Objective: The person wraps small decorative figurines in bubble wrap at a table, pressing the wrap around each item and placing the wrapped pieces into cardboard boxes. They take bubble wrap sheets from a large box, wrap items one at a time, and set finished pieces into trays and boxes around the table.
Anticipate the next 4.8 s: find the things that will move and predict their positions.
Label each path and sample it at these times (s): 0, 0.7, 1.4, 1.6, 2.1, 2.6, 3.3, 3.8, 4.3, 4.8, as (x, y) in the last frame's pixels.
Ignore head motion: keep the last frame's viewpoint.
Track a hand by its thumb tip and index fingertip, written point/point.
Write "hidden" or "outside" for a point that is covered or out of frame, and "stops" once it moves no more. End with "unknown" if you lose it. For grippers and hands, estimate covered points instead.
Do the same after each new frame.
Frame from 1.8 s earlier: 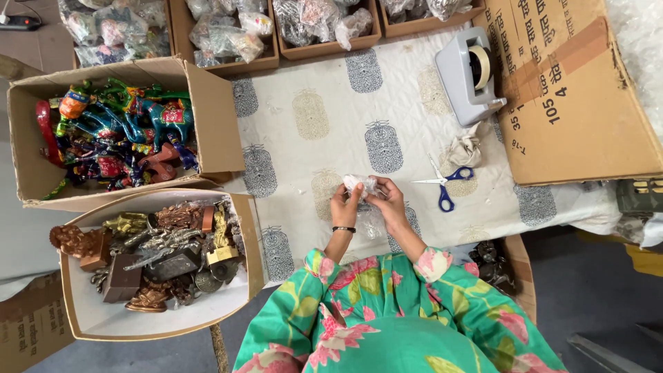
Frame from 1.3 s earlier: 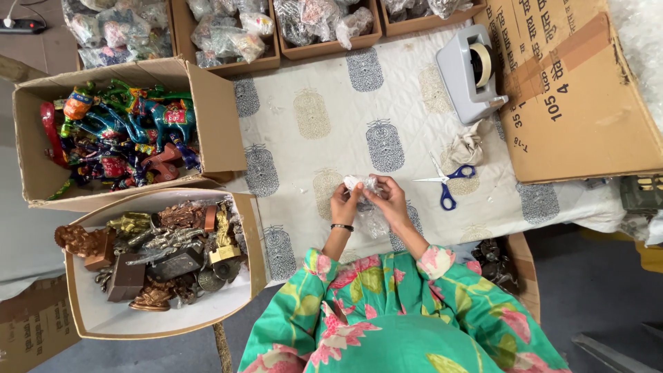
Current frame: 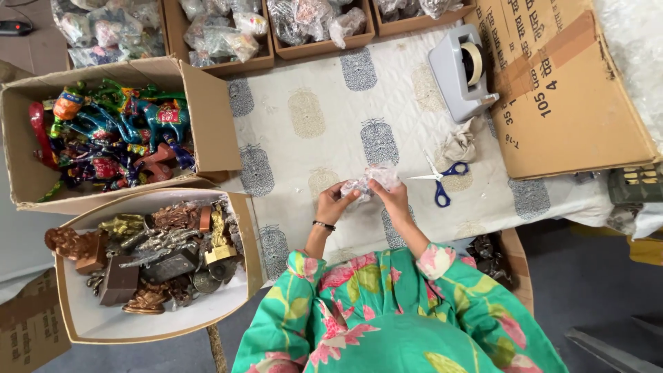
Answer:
bubble-wrapped figurine: (372, 183) (360, 184) (350, 175) (348, 175) (352, 174) (356, 179) (357, 173) (355, 172) (352, 173) (357, 172)
left hand: (357, 192)/(355, 183) (363, 187)/(352, 177) (347, 180)/(345, 175) (346, 178)/(347, 176) (347, 180)/(347, 179) (351, 181)/(350, 176) (353, 182)/(346, 177) (358, 184)/(347, 174) (352, 182)/(346, 173) (354, 186)/(340, 173)
right hand: (371, 181)/(373, 168) (373, 191)/(365, 168) (354, 196)/(349, 176) (358, 197)/(351, 177) (358, 194)/(355, 189) (370, 173)/(362, 168) (360, 182)/(371, 160) (363, 177)/(364, 172) (359, 185)/(360, 168) (365, 186)/(366, 169)

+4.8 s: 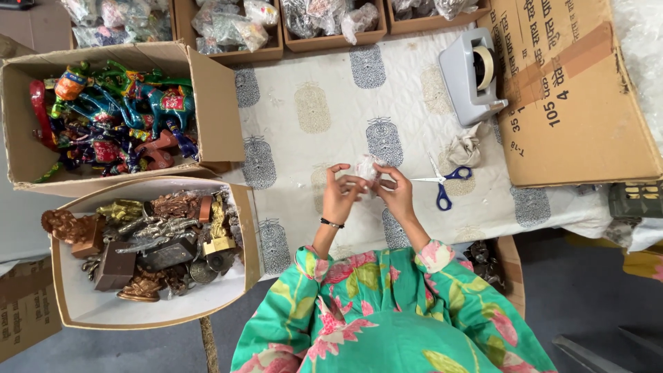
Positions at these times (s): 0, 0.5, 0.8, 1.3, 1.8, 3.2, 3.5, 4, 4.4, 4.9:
bubble-wrapped figurine: (365, 169) (365, 168) (364, 169) (365, 170) (363, 175) (364, 174) (331, 161) (221, 6) outside outside
left hand: (361, 183)/(347, 169) (367, 186)/(352, 175) (367, 184)/(348, 175) (367, 183)/(339, 177) (367, 182)/(351, 169) (358, 186)/(351, 169) (330, 170)/(324, 157) (225, 33)/(223, 10) (256, 76)/(239, 48) (367, 229)/(372, 210)

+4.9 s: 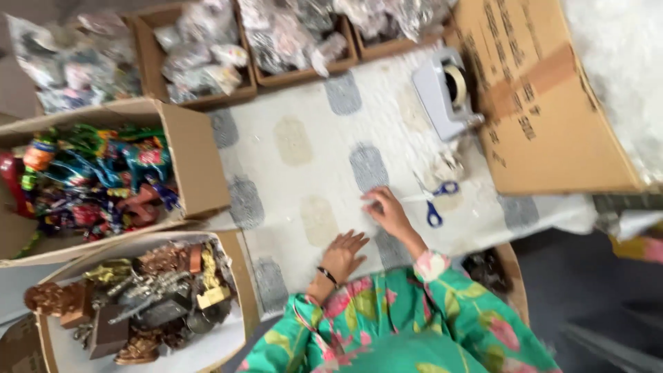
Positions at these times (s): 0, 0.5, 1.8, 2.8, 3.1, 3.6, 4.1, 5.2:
crumpled off-white cloth: (446, 165) (456, 172) (384, 190) (383, 178) (381, 180) (381, 182) (388, 185) (391, 196)
small red painted figurine: hidden hidden hidden hidden hidden (102, 207) (99, 208) (367, 186)
left hand: (364, 258)/(366, 239) (357, 265)/(362, 257) (127, 272)/(103, 273) (104, 205)/(106, 194) (119, 212)/(115, 215) (128, 217)/(121, 211) (107, 214)/(108, 219) (366, 203)/(360, 189)
right hand: (364, 205)/(364, 194) (455, 172)/(455, 162) (383, 197)/(386, 188) (381, 182)/(387, 177) (380, 184)/(387, 178) (381, 186)/(387, 180) (386, 192)/(391, 181) (391, 202)/(392, 198)

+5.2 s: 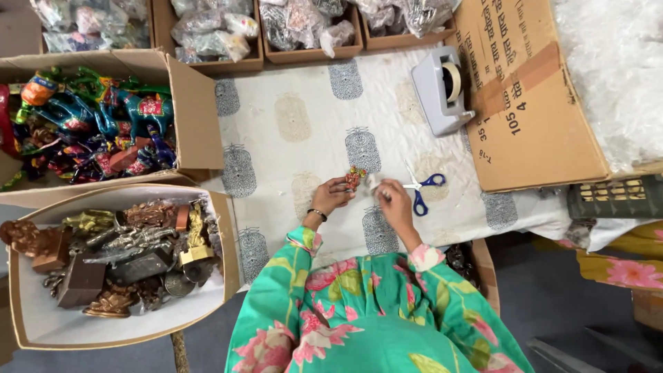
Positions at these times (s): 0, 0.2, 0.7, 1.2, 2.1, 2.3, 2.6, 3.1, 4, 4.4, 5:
crumpled off-white cloth: (376, 186) (369, 168) (392, 173) (363, 159) (368, 170) (372, 164) (365, 175) (351, 183) (373, 167) (381, 180) (374, 178)
left hand: (351, 194)/(347, 180) (350, 194)/(346, 179) (347, 185)/(349, 179) (342, 177)/(347, 180) (348, 188)/(349, 177) (350, 190)/(349, 180) (349, 187)/(347, 179) (349, 186)/(345, 177) stops
right hand: (375, 193)/(377, 189) (370, 179)/(372, 172) (384, 180)/(386, 174) (369, 166)/(366, 159) (370, 176)/(369, 167) (373, 171)/(374, 157) (373, 183)/(368, 174) (365, 186)/(357, 171) (372, 173)/(373, 163) (384, 183)/(380, 175) (376, 183)/(373, 178)

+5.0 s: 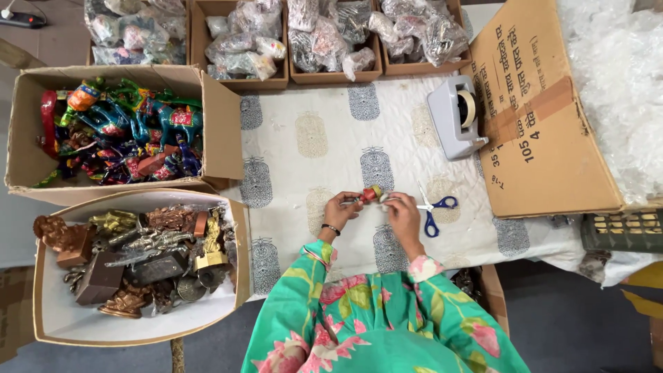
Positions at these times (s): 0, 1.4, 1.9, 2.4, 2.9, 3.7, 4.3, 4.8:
crumpled off-white cloth: (386, 201) (375, 196) (369, 199) (391, 197) (383, 208) (378, 195) (370, 203) (380, 201)
small red painted figurine: (369, 195) (367, 200) (360, 205) (374, 193) (371, 197) (362, 204) stops
right hand: (388, 206)/(385, 201) (382, 203)/(374, 191) (369, 209)/(364, 193) (381, 195)/(385, 187) (380, 200)/(379, 198) (386, 199)/(388, 190) (378, 201)/(375, 190) (387, 201)/(384, 192)

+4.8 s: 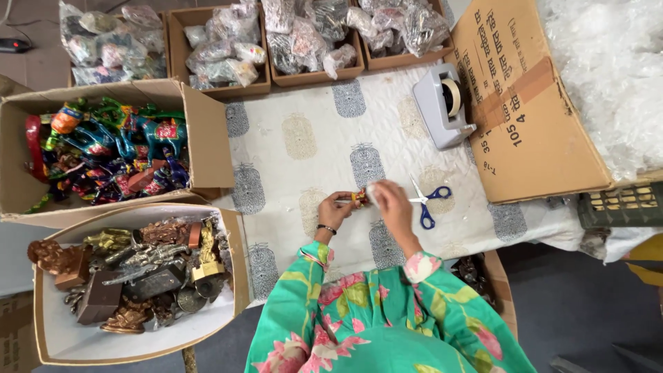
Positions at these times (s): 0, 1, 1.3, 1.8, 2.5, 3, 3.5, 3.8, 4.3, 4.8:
small red painted figurine: (358, 197) (360, 191) (355, 196) (355, 196) (358, 195) (348, 185) (356, 195) stops
right hand: (380, 192)/(377, 184) (388, 185)/(386, 179) (371, 199)/(367, 189) (372, 197)/(367, 186) (374, 202)/(368, 188) (386, 194)/(381, 185) (386, 194)/(381, 186) (384, 192)/(380, 185) (380, 206)/(366, 191) (376, 199)/(367, 187)

